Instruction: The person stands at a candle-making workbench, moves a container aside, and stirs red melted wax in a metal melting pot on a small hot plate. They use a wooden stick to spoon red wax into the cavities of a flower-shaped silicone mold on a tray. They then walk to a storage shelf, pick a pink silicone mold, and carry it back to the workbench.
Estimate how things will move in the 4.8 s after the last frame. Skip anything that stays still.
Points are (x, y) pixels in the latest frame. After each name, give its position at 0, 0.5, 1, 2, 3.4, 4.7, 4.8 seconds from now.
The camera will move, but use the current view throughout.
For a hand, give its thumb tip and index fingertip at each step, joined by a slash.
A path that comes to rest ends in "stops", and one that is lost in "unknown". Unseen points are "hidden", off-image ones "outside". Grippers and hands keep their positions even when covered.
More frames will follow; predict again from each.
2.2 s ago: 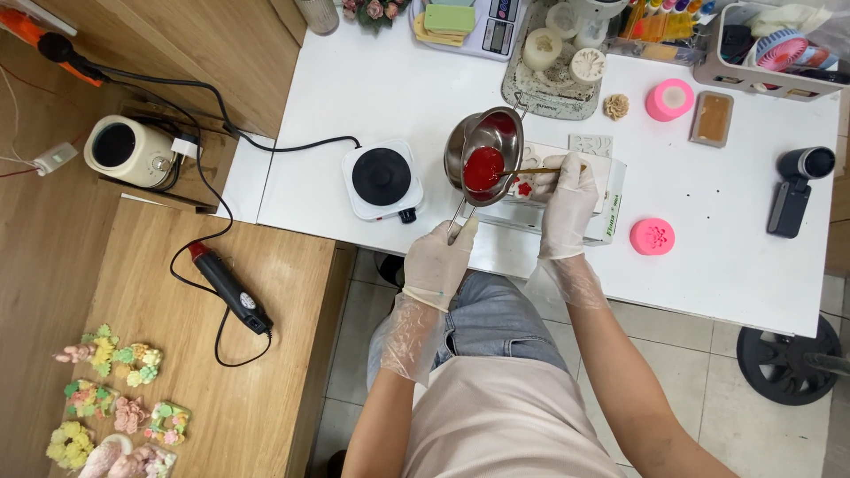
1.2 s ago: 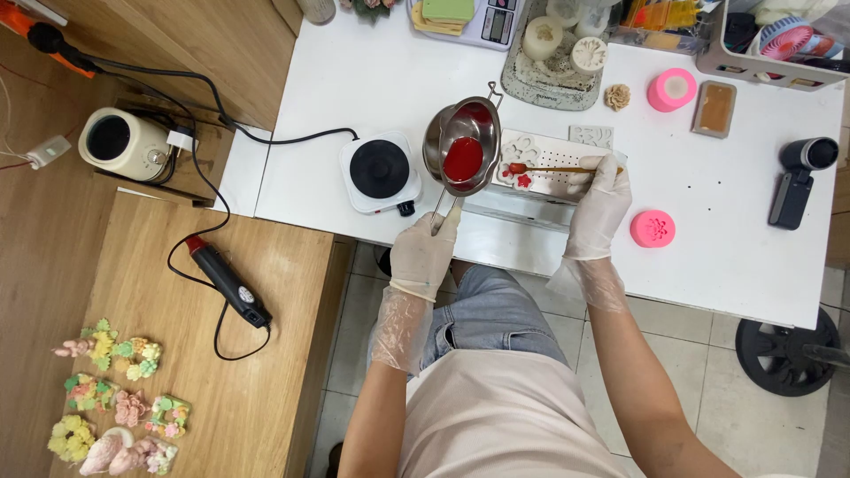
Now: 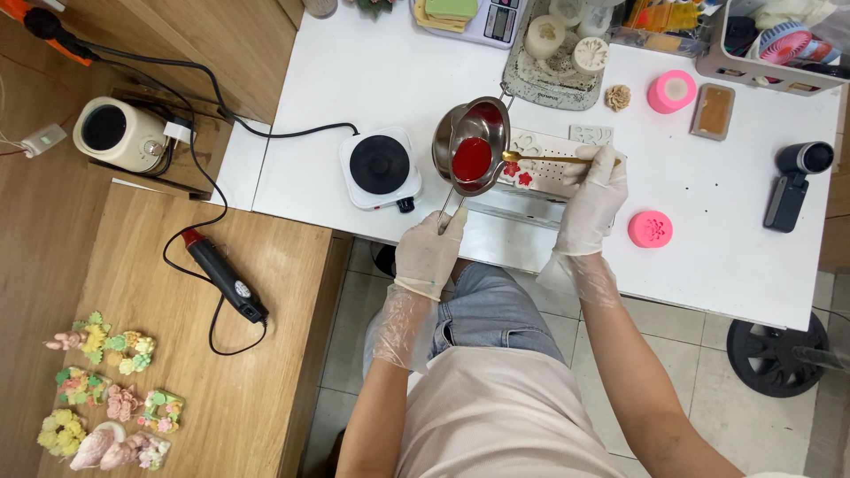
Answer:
long thin gold spoon: (552, 158) (531, 159) (545, 162) (557, 168) (548, 152) stops
right hand: (609, 150)/(584, 157) (576, 145)/(552, 153) (597, 152)/(574, 158) (605, 158)/(582, 164) (606, 139)/(579, 146) stops

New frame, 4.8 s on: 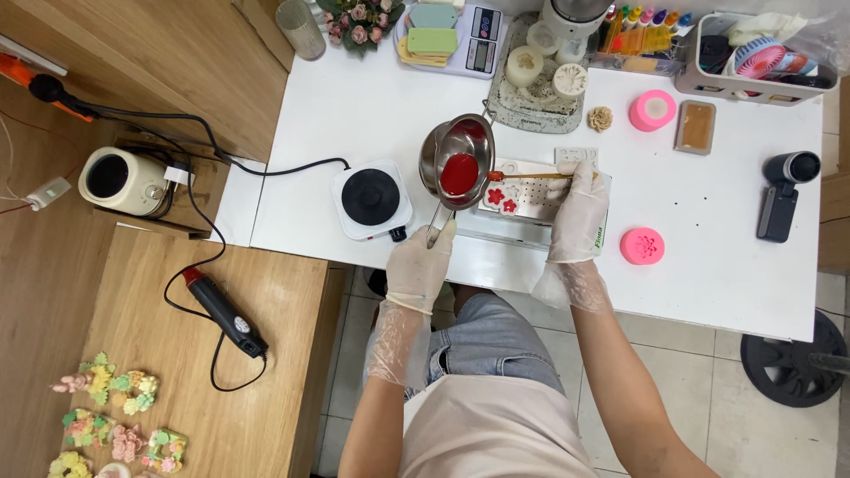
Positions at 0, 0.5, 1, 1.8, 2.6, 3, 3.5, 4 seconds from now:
long thin gold spoon: (537, 175) (544, 175) (545, 175) (517, 168) (526, 171) (548, 172) (549, 180) (546, 181)
right hand: (587, 163)/(561, 172) (595, 165)/(571, 172) (588, 166)/(567, 171) (564, 155)/(540, 163) (575, 157)/(551, 165) (599, 160)/(576, 167) (599, 169)/(576, 176) (589, 172)/(568, 178)

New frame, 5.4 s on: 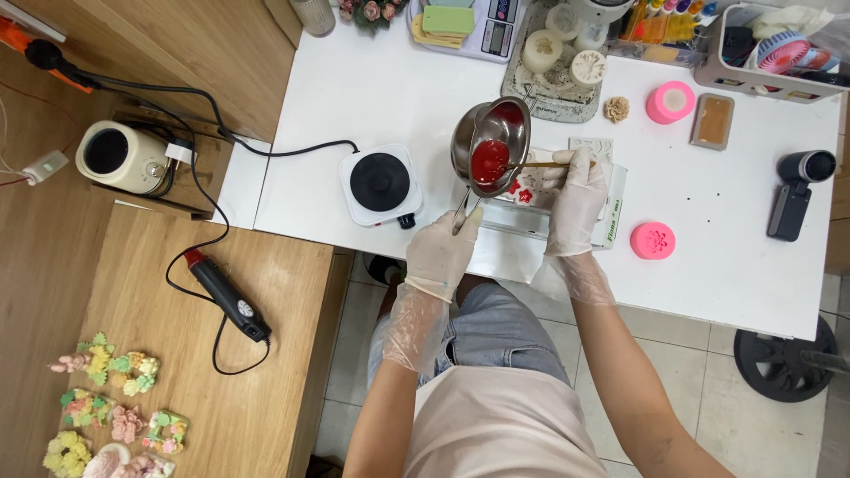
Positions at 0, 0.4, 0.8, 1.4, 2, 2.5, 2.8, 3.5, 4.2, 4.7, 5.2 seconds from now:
steel melting pot with wire handle: (493, 146) (490, 148) (479, 145) (476, 146) (476, 145) (485, 146) (488, 145) (472, 145) (469, 147) (469, 145) (492, 150)
long thin gold spoon: (535, 165) (550, 164) (563, 169) (561, 172) (564, 171) (532, 164) (533, 164) (554, 167) (556, 169) (553, 173) (555, 166)
left hand: (479, 214)/(466, 227) (475, 214)/(463, 226) (467, 212)/(456, 225) (465, 212)/(453, 230) (465, 212)/(453, 228) (471, 213)/(459, 226) (474, 212)/(462, 222) (461, 210)/(447, 226) (458, 213)/(445, 227) (459, 212)/(444, 224) (476, 219)/(463, 234)
right hand: (582, 152)/(558, 159) (602, 153)/(576, 160) (618, 161)/(595, 167) (608, 165)/(587, 169) (604, 164)/(584, 169) (579, 155)/(556, 161) (583, 154)/(557, 161) (608, 158)/(583, 165) (604, 161)/(582, 164) (579, 172)/(566, 178) (611, 160)/(585, 163)

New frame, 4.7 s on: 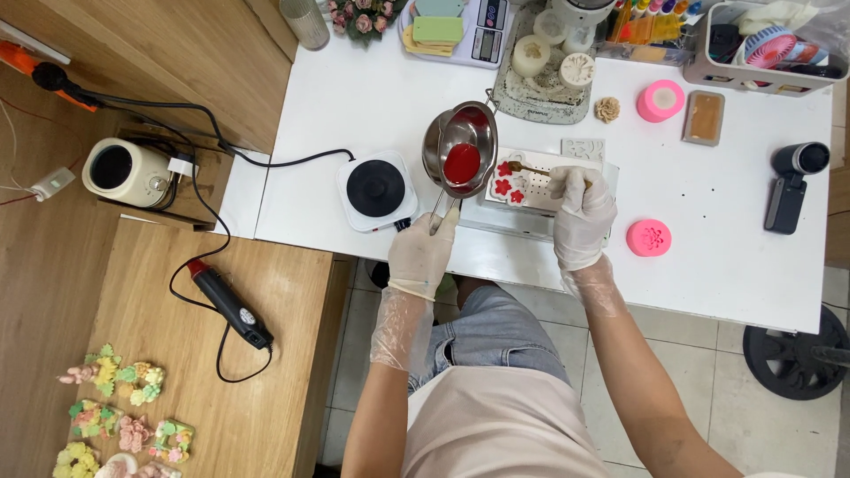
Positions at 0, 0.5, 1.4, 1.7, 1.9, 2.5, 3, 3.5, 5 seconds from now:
steel melting pot with wire handle: (462, 149) (485, 153) (498, 157) (476, 152) (461, 149) (456, 160) (459, 163) (478, 163) (460, 158)
long thin gold spoon: (546, 173) (548, 166) (555, 173) (560, 175) (558, 178) (557, 186) (545, 197) (550, 184) (559, 185)
left hand: (455, 214)/(442, 226) (472, 220)/(460, 236) (485, 226)/(471, 246) (467, 221)/(456, 245) (456, 218)/(445, 239) (451, 227)/(443, 248) (454, 231)/(444, 253) (468, 232)/(456, 250) (454, 226)/(443, 245)
right hand: (571, 171)/(559, 177) (602, 158)/(578, 162) (604, 163)/(581, 169) (610, 166)/(587, 173) (611, 169)/(587, 175) (601, 179)/(580, 185) (567, 197)/(561, 203) (604, 176)/(581, 182) (610, 178)/(587, 184)

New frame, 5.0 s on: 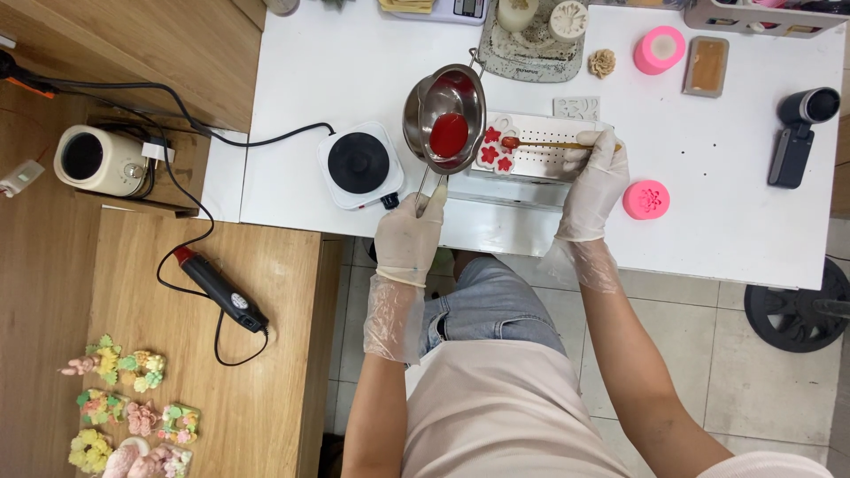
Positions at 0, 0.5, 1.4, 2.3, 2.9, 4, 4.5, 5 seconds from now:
steel melting pot with wire handle: (448, 118) (449, 119) (451, 121) (487, 120) (463, 122) (452, 122) (453, 121) (446, 120)
long thin gold spoon: (555, 143) (554, 146) (554, 145) (538, 136) (554, 136) (556, 142) (564, 139) (506, 136)
left hand: (444, 193)/(433, 214) (446, 193)/(438, 217) (450, 194)/(440, 215) (473, 197)/(460, 214) (456, 195)/(444, 212) (448, 195)/(437, 212) (450, 193)/(439, 213) (445, 193)/(442, 218)
right hand: (610, 134)/(585, 141) (607, 136)/(582, 144) (593, 138)/(577, 143) (587, 120)/(563, 129) (611, 124)/(586, 132) (607, 132)/(585, 139) (618, 127)/(594, 134) (562, 125)/(536, 132)

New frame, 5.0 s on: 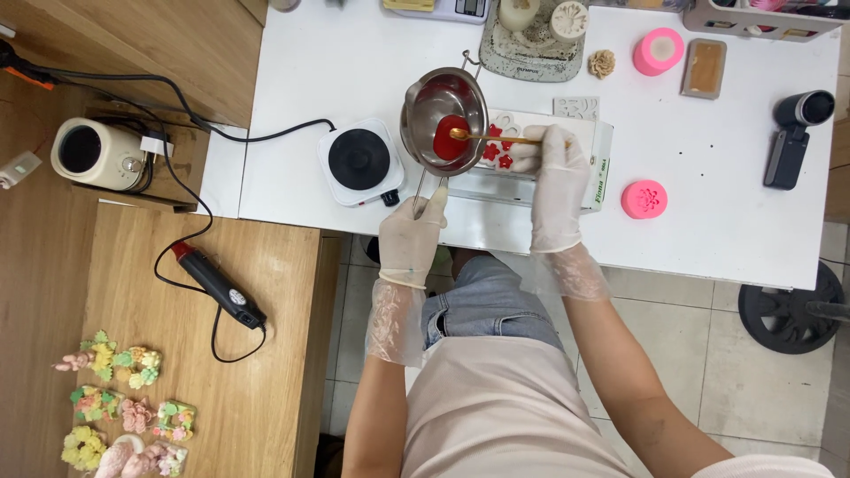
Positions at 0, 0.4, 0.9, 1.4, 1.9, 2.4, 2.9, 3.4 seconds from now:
steel melting pot with wire handle: (445, 122) (397, 157) (355, 184) (336, 196) (331, 167) (340, 159) (344, 160) (338, 166)
long thin gold spoon: (503, 138) (419, 172) (395, 201) (368, 205) (359, 171) stops
left hand: (443, 195)/(440, 220) (406, 224)/(411, 250) (386, 240)/(391, 266) (373, 244)/(378, 270) (372, 211)/(379, 233) (384, 199)/(394, 218) (382, 211)/(382, 209) (331, 288)/(329, 282)
right hand: (560, 128)/(534, 134) (451, 177)/(439, 175) (420, 206)/(411, 203) (400, 232)/(395, 218) (434, 250)/(440, 216) (449, 245)/(452, 213) (447, 247)/(451, 216) (434, 259)/(430, 231)

